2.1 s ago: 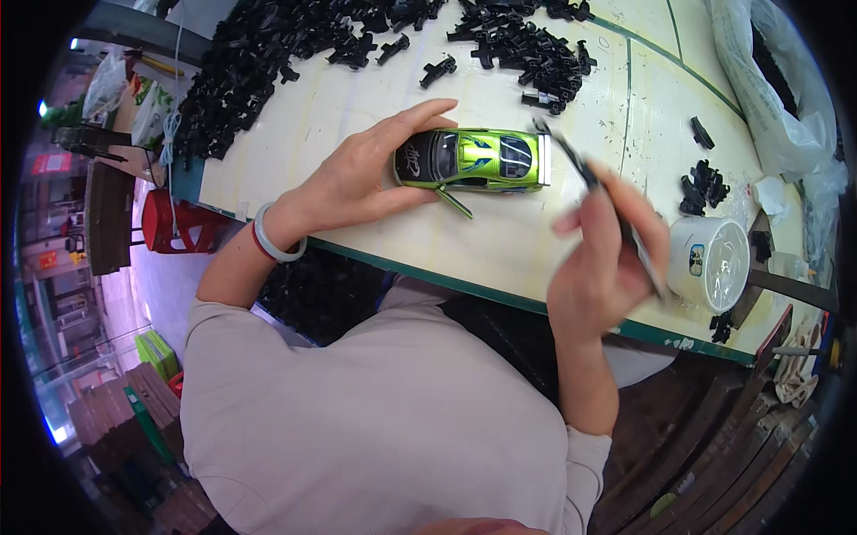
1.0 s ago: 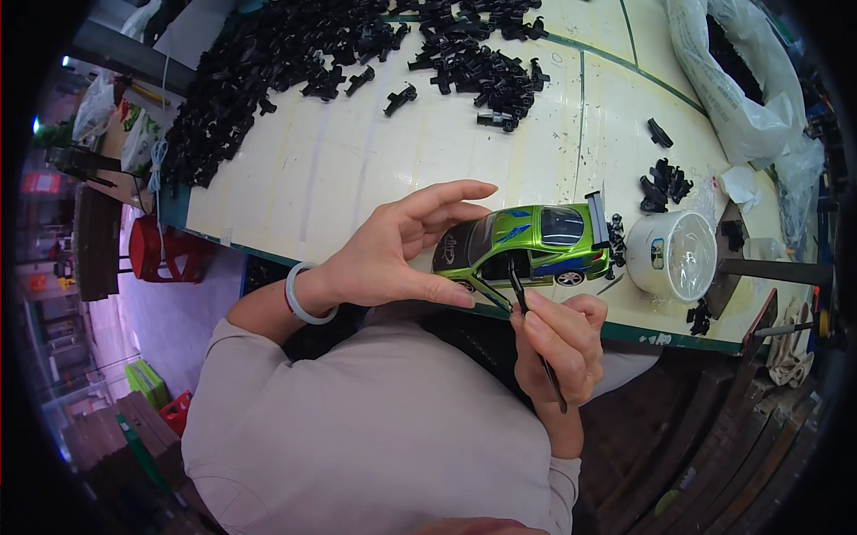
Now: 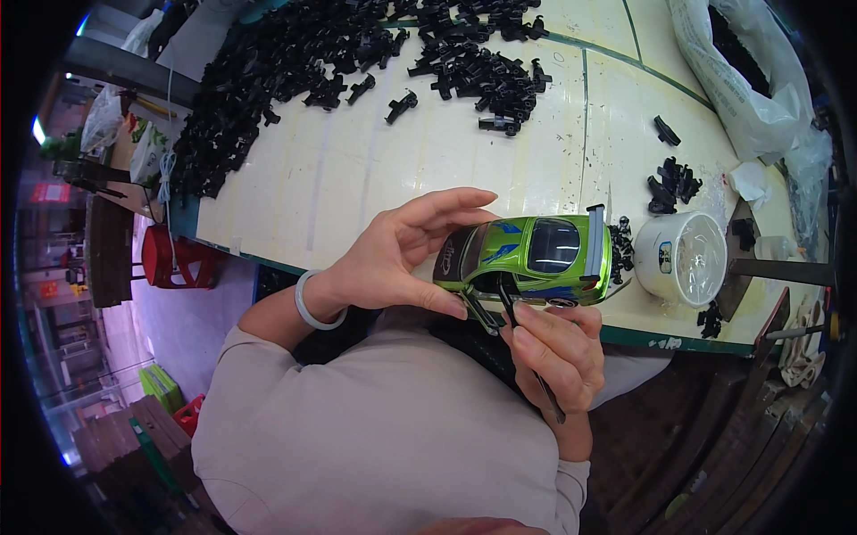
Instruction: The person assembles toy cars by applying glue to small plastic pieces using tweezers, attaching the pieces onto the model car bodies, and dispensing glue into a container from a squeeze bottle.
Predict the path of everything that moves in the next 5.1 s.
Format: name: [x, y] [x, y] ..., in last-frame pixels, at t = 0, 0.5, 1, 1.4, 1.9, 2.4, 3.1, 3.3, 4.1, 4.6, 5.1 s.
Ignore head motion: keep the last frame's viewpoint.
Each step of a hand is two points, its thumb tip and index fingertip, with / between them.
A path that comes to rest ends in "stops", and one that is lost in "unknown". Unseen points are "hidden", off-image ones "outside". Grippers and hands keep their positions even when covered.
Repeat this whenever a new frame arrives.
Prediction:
black tweezers: [530, 354] [529, 354] [528, 354] [526, 353] [533, 346] [592, 381] [532, 286] [525, 286] [644, 398] [681, 421] [627, 354]
green toy car: [525, 261] [524, 261] [525, 262] [526, 255] [527, 247] [521, 243] [489, 215] [468, 209] outside hidden hidden
right hand: [507, 339]/[518, 335] [507, 339]/[514, 337] [504, 341]/[510, 339] [503, 342]/[508, 336] [502, 327]/[520, 323] [547, 352]/[544, 299] [501, 288]/[483, 237] [496, 289]/[480, 234] [611, 372]/[619, 325] [678, 430]/[683, 404] [602, 340]/[628, 333]

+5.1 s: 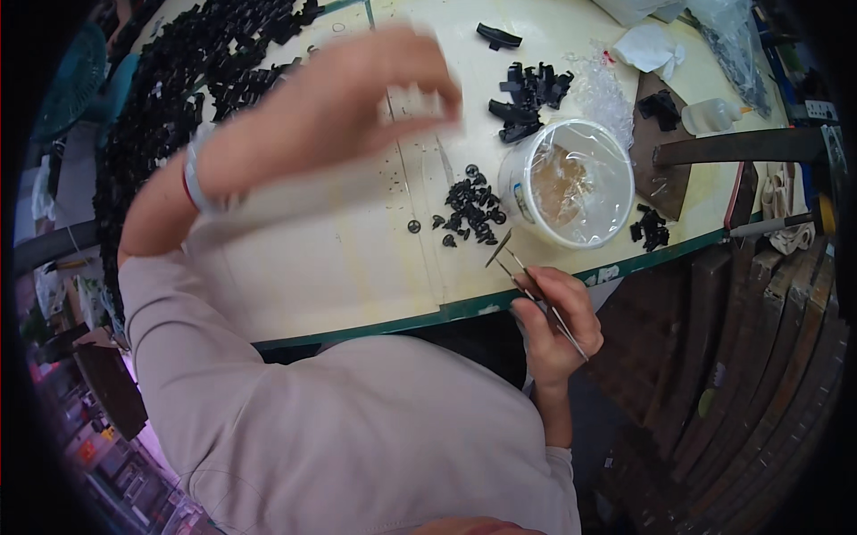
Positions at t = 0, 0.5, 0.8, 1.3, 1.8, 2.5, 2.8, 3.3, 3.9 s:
black tweezers: [545, 305] [543, 298] [549, 333] [528, 353] [509, 333] [601, 278] [603, 273] [606, 290] [599, 282]
small black steering wheel piece: hidden hidden [480, 302] [504, 243] [509, 254] [591, 187] [588, 183] [588, 202] [586, 188]
left hand: [441, 127]/[443, 106] [460, 261]/[483, 230] [473, 298]/[484, 285] [489, 224]/[508, 245] [489, 233]/[511, 258] [517, 244]/[531, 83] [547, 244]/[576, 82] [550, 231]/[586, 85] [555, 234]/[593, 86]
right hand: [510, 300]/[536, 284] [510, 290]/[533, 280] [508, 332]/[532, 313] [492, 338]/[526, 344] [482, 323]/[499, 331] [576, 262]/[597, 262] [580, 257]/[598, 251] [578, 273]/[599, 273] [576, 264]/[594, 259]

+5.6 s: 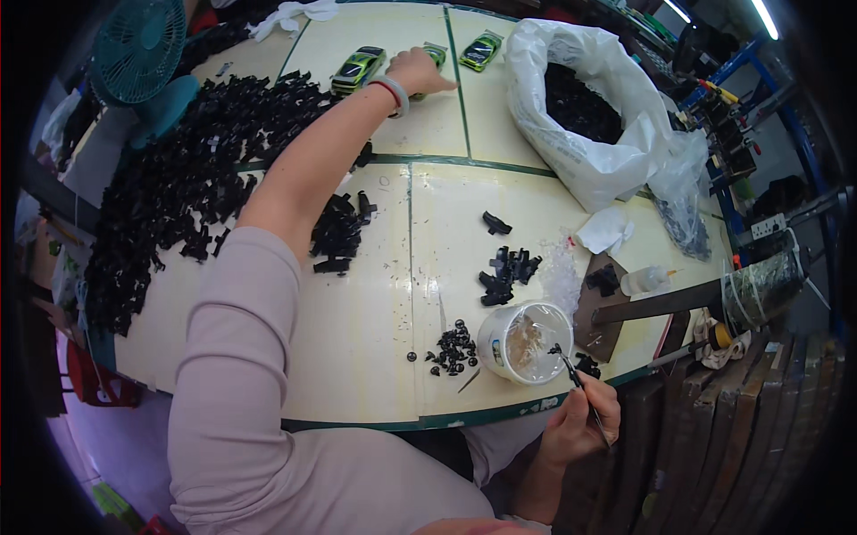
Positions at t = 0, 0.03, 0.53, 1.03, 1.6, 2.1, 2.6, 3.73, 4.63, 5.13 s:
black tweezers: [585, 399] [586, 400] [599, 416] [587, 411] [568, 423] [490, 434] [406, 453] [383, 444] stops
green toy car: [430, 60] [433, 60] [383, 240] [300, 364] [310, 353] [302, 356] [354, 371] [355, 380] stops
small black steering wheel piece: [554, 350] [555, 351] [578, 374] [564, 364] [540, 373] [444, 394] [359, 410] hidden hidden hidden
left hand: [448, 85]/[414, 55] [447, 95]/[412, 59] [355, 261]/[363, 184] [293, 393]/[282, 364] [286, 391]/[305, 382] [298, 395]/[262, 323] [337, 423]/[312, 328] [336, 427]/[310, 329] stops
right hand: [577, 393]/[584, 391] [575, 394]/[582, 391] [596, 419]/[603, 412] [590, 416]/[591, 404] [569, 421]/[574, 410] [485, 438]/[497, 429] [380, 458]/[402, 456] [361, 434]/[367, 434] [362, 436]/[368, 435] [356, 436]/[359, 435]

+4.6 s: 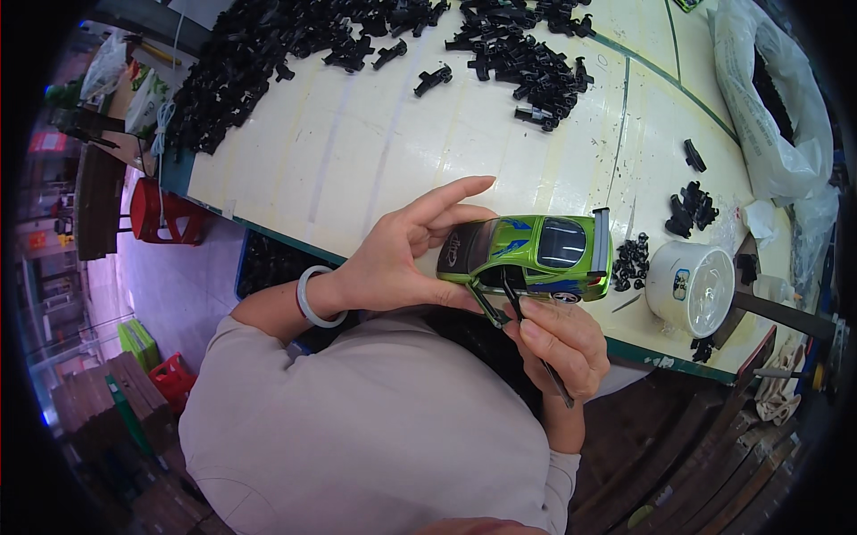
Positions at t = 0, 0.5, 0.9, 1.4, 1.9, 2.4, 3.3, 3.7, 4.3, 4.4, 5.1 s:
black tweezers: [537, 342] [535, 348] [534, 347] [588, 383] [553, 369] [559, 341] [694, 427] [650, 397] [618, 360] [620, 361] [586, 375]
small black steering wheel piece: [589, 250] [589, 250] [589, 250] [589, 250] [589, 250] [589, 250] [589, 250] [589, 250] [589, 250] [591, 251] [624, 301]
left hand: [473, 315]/[483, 181] [471, 307]/[487, 178] [471, 306]/[486, 180] [479, 304]/[487, 175] [488, 311]/[490, 188] [489, 297]/[490, 199] outside outside [572, 255]/[590, 244] [575, 255]/[589, 246] [616, 277]/[616, 296]
right hand: [507, 326]/[528, 328] [502, 325]/[522, 324] [500, 333]/[518, 319] [553, 382]/[580, 365] [522, 349]/[522, 264] [523, 339]/[511, 266] [691, 422]/[700, 416] [636, 380]/[658, 379] [600, 346]/[625, 347] [600, 349]/[626, 350] [565, 357]/[591, 369]

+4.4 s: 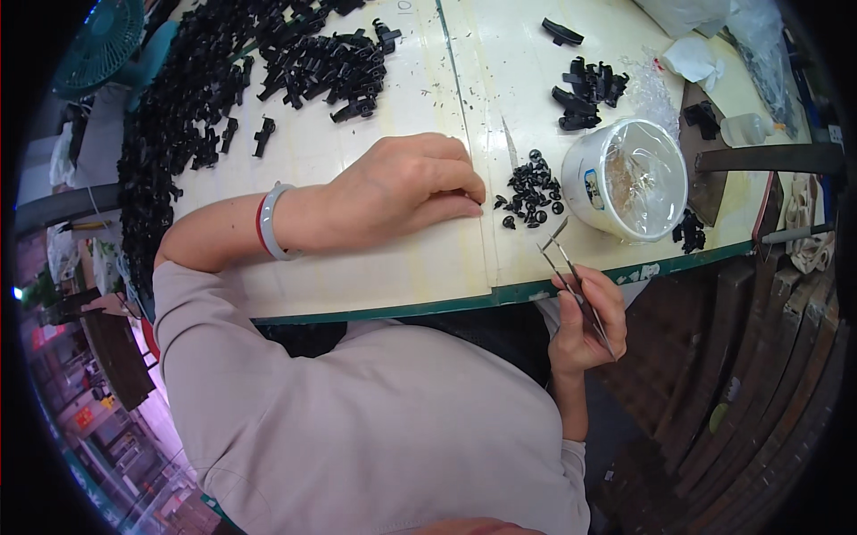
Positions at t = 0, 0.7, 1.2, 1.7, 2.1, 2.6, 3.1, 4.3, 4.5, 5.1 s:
black tweezers: [583, 300] [530, 338] [541, 332] [601, 325] [653, 267] [649, 270] [644, 255] [697, 274] [702, 260] [712, 273]
green toy car: outside outside outside outside outside outside outside [282, 224] [274, 256] [308, 206]
small black steering wheel piece: [478, 205] [531, 244] [535, 252] [588, 249] [645, 179] [637, 179] [640, 179] [682, 201] [682, 181] hidden
left hand: [467, 216]/[478, 199] [510, 222]/[526, 241] [513, 236]/[528, 253] [514, 228]/[533, 263] [510, 264]/[525, 271] [511, 275]/[522, 282] outside [302, 272]/[249, 196] [266, 282]/[232, 197] [296, 256]/[281, 200]
right hand: [555, 294]/[584, 285] [503, 325]/[525, 332] [515, 317]/[534, 327] [575, 309]/[602, 328] [638, 251]/[657, 252] [633, 255]/[649, 250] [640, 249]/[645, 245] [681, 262]/[697, 271] [690, 247]/[704, 252] [704, 255]/[718, 256]

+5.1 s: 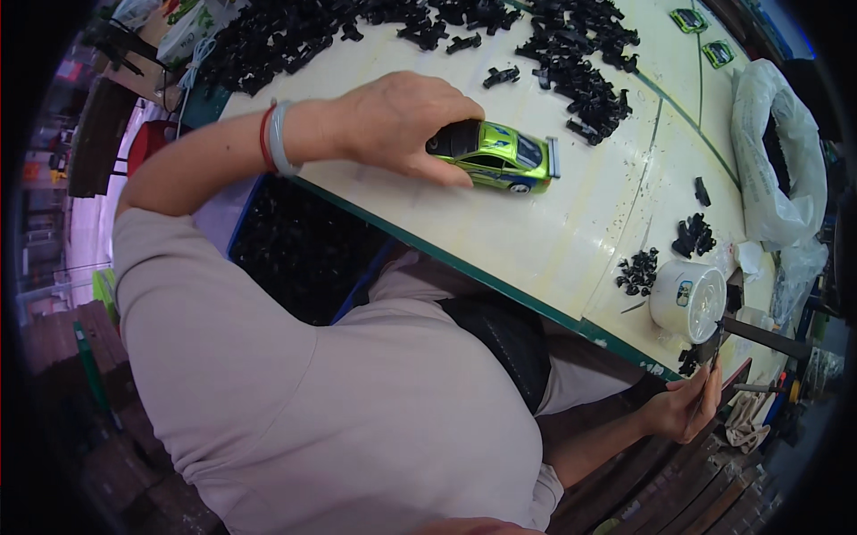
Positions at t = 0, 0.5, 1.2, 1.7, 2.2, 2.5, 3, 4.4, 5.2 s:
black tweezers: [704, 381] [705, 391] [682, 388] [641, 355] [608, 338] [597, 329] [592, 324] [584, 324] [566, 322]
green toy car: [490, 155] [489, 158] [530, 163] [590, 210] [587, 238] [585, 243] [581, 248] hidden [545, 240]
small black steering wheel piece: hidden hidden hidden [628, 289] [592, 261] hidden hidden hidden hidden
left hand: [444, 183]/[469, 130] [440, 188]/[476, 180] [484, 205]/[507, 106] [542, 261]/[568, 175] [540, 285]/[573, 203] [537, 288]/[573, 204] [530, 292]/[570, 207] unknown
right hand: [704, 368]/[713, 372] [706, 368]/[715, 373] [679, 377]/[685, 385] [620, 345]/[646, 359] [579, 325]/[611, 327] [573, 308]/[599, 310] [567, 306]/[594, 308] [554, 311]/[582, 311] [537, 317]/[559, 302]

